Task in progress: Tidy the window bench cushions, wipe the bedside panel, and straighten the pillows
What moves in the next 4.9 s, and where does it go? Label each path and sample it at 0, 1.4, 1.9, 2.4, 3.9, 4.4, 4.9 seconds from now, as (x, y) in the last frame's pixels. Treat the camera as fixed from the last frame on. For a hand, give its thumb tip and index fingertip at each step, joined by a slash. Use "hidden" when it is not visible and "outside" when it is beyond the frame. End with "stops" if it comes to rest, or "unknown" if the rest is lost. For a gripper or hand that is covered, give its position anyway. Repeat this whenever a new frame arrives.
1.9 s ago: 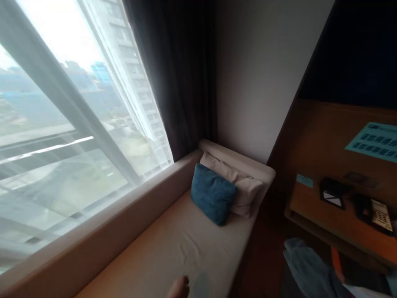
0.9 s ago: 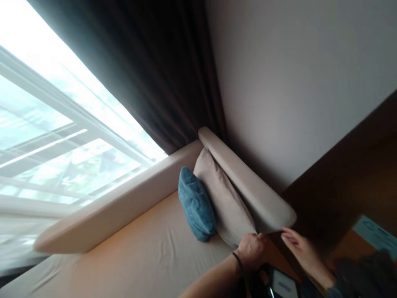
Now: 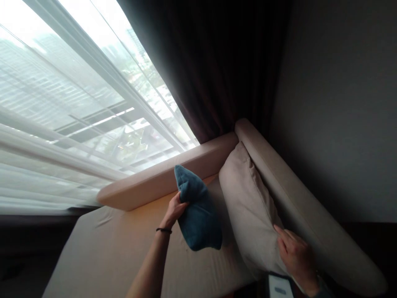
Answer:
teal cushion: hidden (234, 215) (229, 213) (232, 214) (223, 191) stops
beige pillow: (251, 214) (246, 209) (248, 207) (242, 200) stops
dark brown curtain: (208, 62) (208, 62) (208, 62) (208, 62) (208, 62) (229, 44) (249, 26)
right hand: (281, 237)/(273, 228) (279, 250)/(267, 235) (268, 241)/(261, 233) (319, 241)/(338, 224) (284, 193)/(300, 178) unknown

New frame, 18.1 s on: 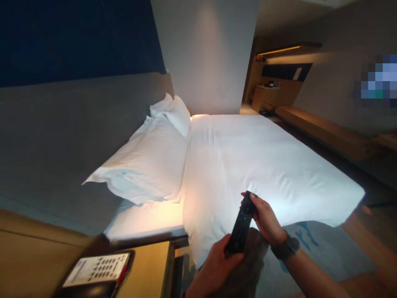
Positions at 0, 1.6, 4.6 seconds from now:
grey cleaning cloth: (247, 265) outside hidden
black remote control: (241, 223) (182, 265) outside
left hand: (243, 259)/(241, 241) outside outside
right hand: (249, 196)/(241, 198) (168, 259)/(178, 252) outside

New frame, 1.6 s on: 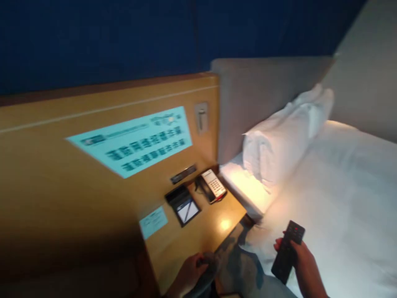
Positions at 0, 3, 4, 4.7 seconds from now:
grey cleaning cloth: (205, 273) (124, 231) (141, 238) (142, 235)
black remote control: (288, 251) (188, 208) (172, 199) (173, 195)
left hand: (206, 267)/(208, 266) (150, 222)/(153, 223) (154, 226)/(154, 219) (157, 223)/(154, 220)
right hand: (289, 237)/(283, 235) (183, 193)/(185, 196) (166, 199)/(168, 197) (167, 212)/(168, 207)

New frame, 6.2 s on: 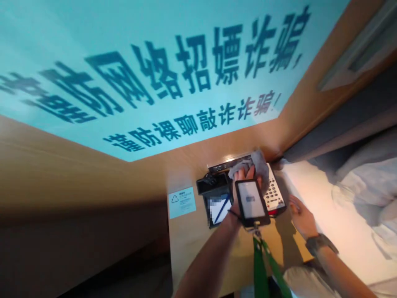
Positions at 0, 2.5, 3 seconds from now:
grey cleaning cloth: (251, 168) (250, 233) (222, 251)
left hand: (257, 184)/(251, 174) (256, 251)/(254, 230) (223, 246)/(227, 238)
right hand: (291, 202)/(290, 196) (288, 213)/(283, 215) (282, 218)/(278, 221)

